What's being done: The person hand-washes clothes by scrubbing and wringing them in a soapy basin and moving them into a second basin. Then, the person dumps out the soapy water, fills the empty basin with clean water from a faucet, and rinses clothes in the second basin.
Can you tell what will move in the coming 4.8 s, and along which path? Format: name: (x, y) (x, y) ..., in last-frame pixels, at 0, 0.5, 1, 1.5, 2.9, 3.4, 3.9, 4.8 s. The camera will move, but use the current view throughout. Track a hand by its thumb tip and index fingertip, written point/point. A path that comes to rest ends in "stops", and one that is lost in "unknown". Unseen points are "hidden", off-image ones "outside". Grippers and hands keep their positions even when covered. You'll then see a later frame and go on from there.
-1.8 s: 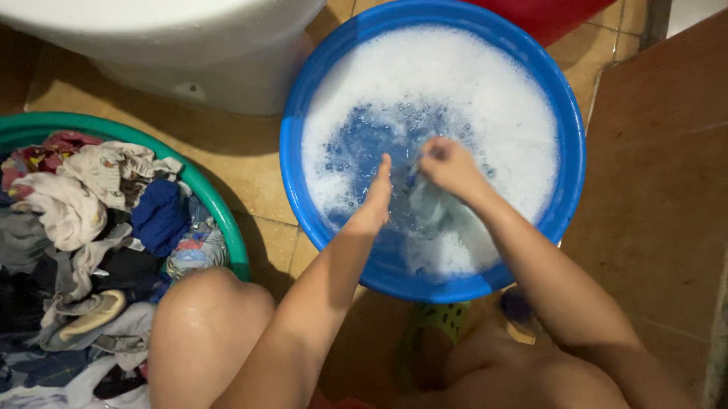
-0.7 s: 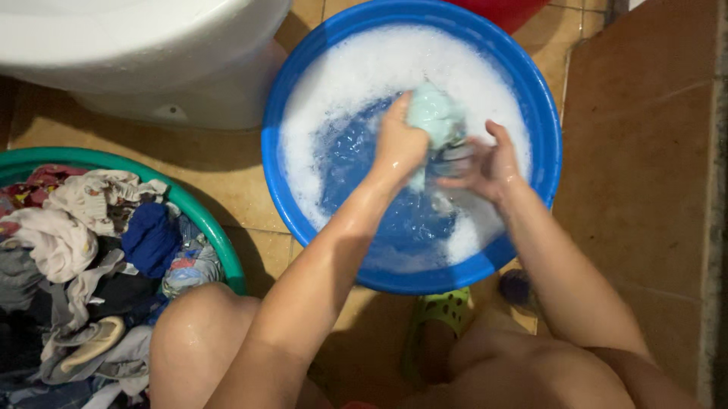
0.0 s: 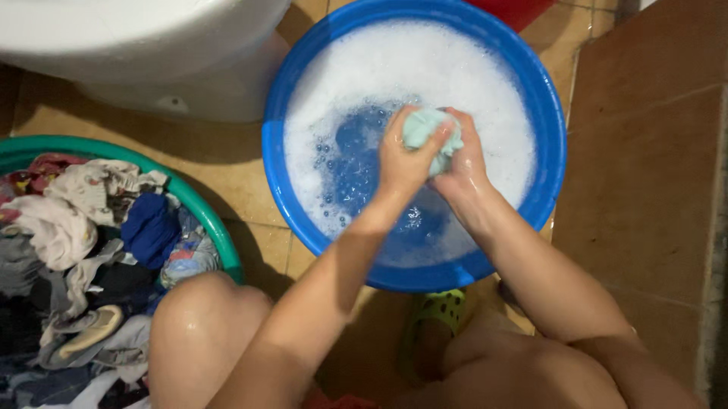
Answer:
mint and gray cloth: (431, 136) (356, 180) (42, 222) (12, 304) stops
cream cloth: hidden hidden hidden hidden (395, 148) (463, 146) (430, 150) (413, 164)
left hand: (435, 129)/(424, 116) (367, 125)/(376, 135) (52, 189)/(45, 203) (338, 130)/(334, 131) (387, 182)/(385, 160) (444, 168)/(443, 138) (430, 132)/(419, 129) (420, 158)/(404, 179)
right hand: (455, 110)/(428, 119) (338, 177)/(351, 166) (258, 149)/(249, 116) (413, 163)/(418, 166) (439, 180)/(436, 161) (513, 131)/(493, 132) (453, 145)/(431, 141) (339, 228)/(332, 219)

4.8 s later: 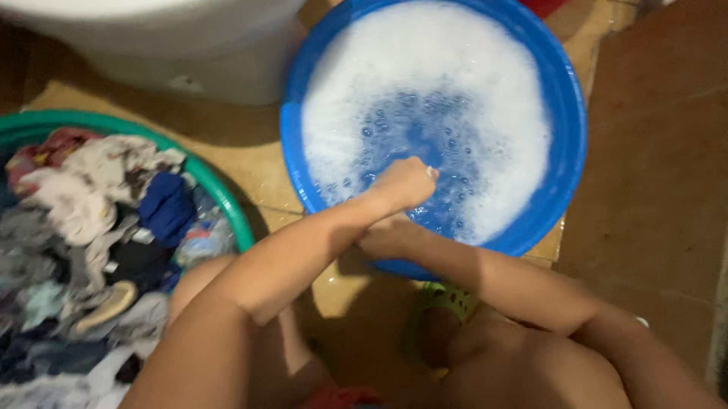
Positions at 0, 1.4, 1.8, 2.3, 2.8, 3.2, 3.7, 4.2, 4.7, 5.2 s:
blue plastic basin: (433, 127) (433, 127) (433, 127) (469, 152) (478, 135) (464, 91) (488, 119) (511, 120) (545, 146) (543, 144)
cream cloth: (431, 174) (185, 178) (214, 195) stops
left hand: (437, 169)/(420, 190) (211, 197)/(153, 155) (335, 160)/(308, 124) (349, 193)/(333, 165) (358, 190)/(331, 159) (305, 209)/(275, 178) (371, 244)/(346, 228) (401, 245)/(381, 239) (414, 260)/(395, 253) (412, 283)/(394, 277)
right hand: (354, 237)/(346, 229) (219, 195)/(208, 173) (413, 158)/(400, 128) (386, 152)/(391, 151) (547, 147)/(555, 140) (550, 149)/(578, 118) (580, 205)/(586, 192) (569, 262)/(571, 253) (620, 265)/(632, 252) (655, 215)/(668, 196)

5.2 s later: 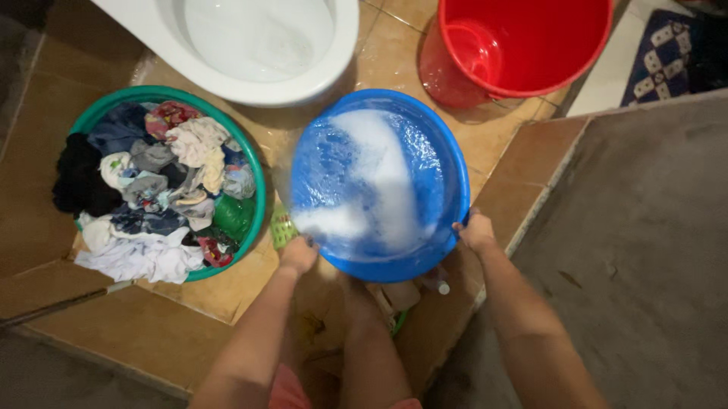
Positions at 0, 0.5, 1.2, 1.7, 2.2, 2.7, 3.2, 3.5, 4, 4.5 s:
blue plastic basin: (380, 185) (370, 195) (330, 236) (284, 296) (259, 323) (156, 383) outside (91, 379) outside (111, 367)
left hand: (317, 244)/(311, 240) (309, 246)/(305, 242) (251, 274)/(249, 266) (244, 282)/(243, 274) (253, 309)/(260, 301) (196, 358)/(195, 354) outside outside (148, 394)/(147, 374) (157, 358)/(157, 355)
right hand: (454, 224)/(468, 214) (446, 225)/(460, 214) (370, 264)/(376, 247) (325, 332)/(305, 312) (307, 356)/(297, 338) (232, 371)/(207, 360) (187, 307)/(195, 272) (205, 317)/(226, 294) (125, 342)/(132, 319) (226, 230)/(237, 233)

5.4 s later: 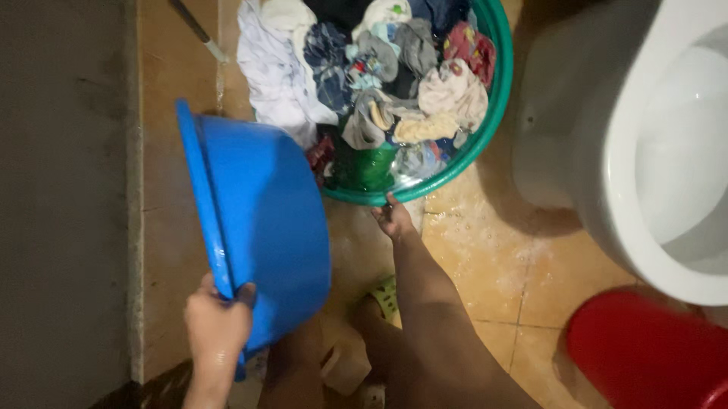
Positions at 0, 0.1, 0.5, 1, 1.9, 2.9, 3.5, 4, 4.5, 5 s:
blue plastic basin: (253, 233) (256, 234) (258, 233) (259, 232) outside hidden hidden hidden outside hidden
green basin of clothes: (381, 80) (381, 79) (389, 103) (421, 165) (360, 191) stops
left hand: (249, 287)/(236, 280) (248, 289)/(236, 280) (247, 283)/(231, 275) (237, 282)/(219, 270) outside unknown
right hand: (389, 189)/(380, 190) (393, 191)/(387, 192) (435, 213)/(429, 212) (473, 281)/(463, 277) (268, 194)/(257, 189) (113, 189)/(123, 182) (122, 206)/(131, 203) (113, 159)/(102, 153) (168, 211)/(143, 206) outside

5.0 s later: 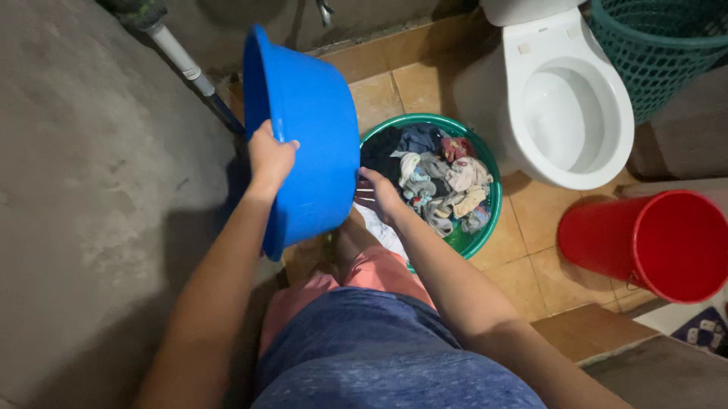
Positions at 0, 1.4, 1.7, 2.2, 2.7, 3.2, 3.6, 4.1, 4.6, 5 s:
blue plastic basin: (300, 139) (311, 130) (333, 125) (348, 91) (349, 75) (350, 72) (367, 71) (352, 111) (297, 72) (303, 95)
left hand: (294, 141)/(287, 128) (322, 145)/(314, 131) (380, 147)/(377, 134) (344, 16)/(336, 9) (273, 69)/(255, 67) (272, 121)/(257, 118) (289, 135)/(275, 129) (262, 125)/(247, 119) (319, 111)/(310, 109) (241, 85)/(229, 97)
right hand: (364, 169)/(354, 174) (358, 148)/(374, 149) (368, 110)/(398, 109) (415, 108)/(415, 107) (430, 110)/(426, 111) (428, 119)/(427, 119) (434, 77)/(428, 65) (445, 109)/(440, 103) (296, 97)/(296, 93) (350, 151)/(334, 146)

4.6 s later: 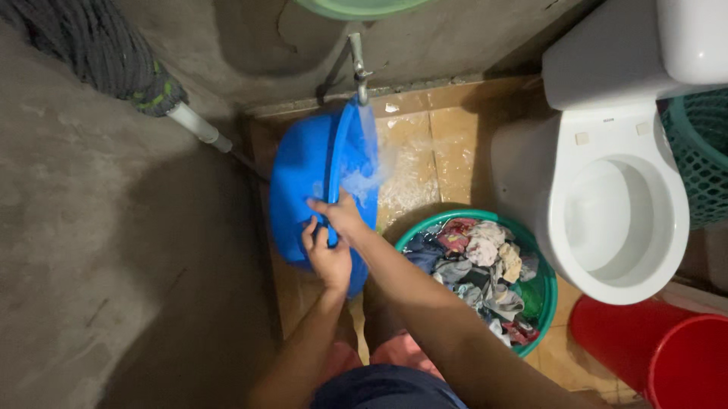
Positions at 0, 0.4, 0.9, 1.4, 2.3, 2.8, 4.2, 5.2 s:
blue plastic basin: (324, 191) (328, 210) (331, 188) (330, 196) (354, 189) (417, 193) (416, 163) (416, 163)
green basin of clothes: (475, 286) (475, 286) (475, 286) (475, 286) (475, 286) (475, 286) (475, 286) (541, 315)
left hand: (343, 231)/(332, 226) (259, 175)/(245, 180) (337, 210)/(315, 212) (355, 215)/(341, 219) (373, 215)/(359, 210) (382, 213)/(377, 215) (450, 226)/(446, 211) (508, 320)/(504, 307)
right hand: (319, 202)/(320, 190) (369, 272)/(352, 264) (415, 254)/(408, 244) (405, 267)/(404, 259) (457, 244)/(433, 247) (460, 236)/(477, 241) (450, 265)/(442, 260) (517, 356)/(508, 346)

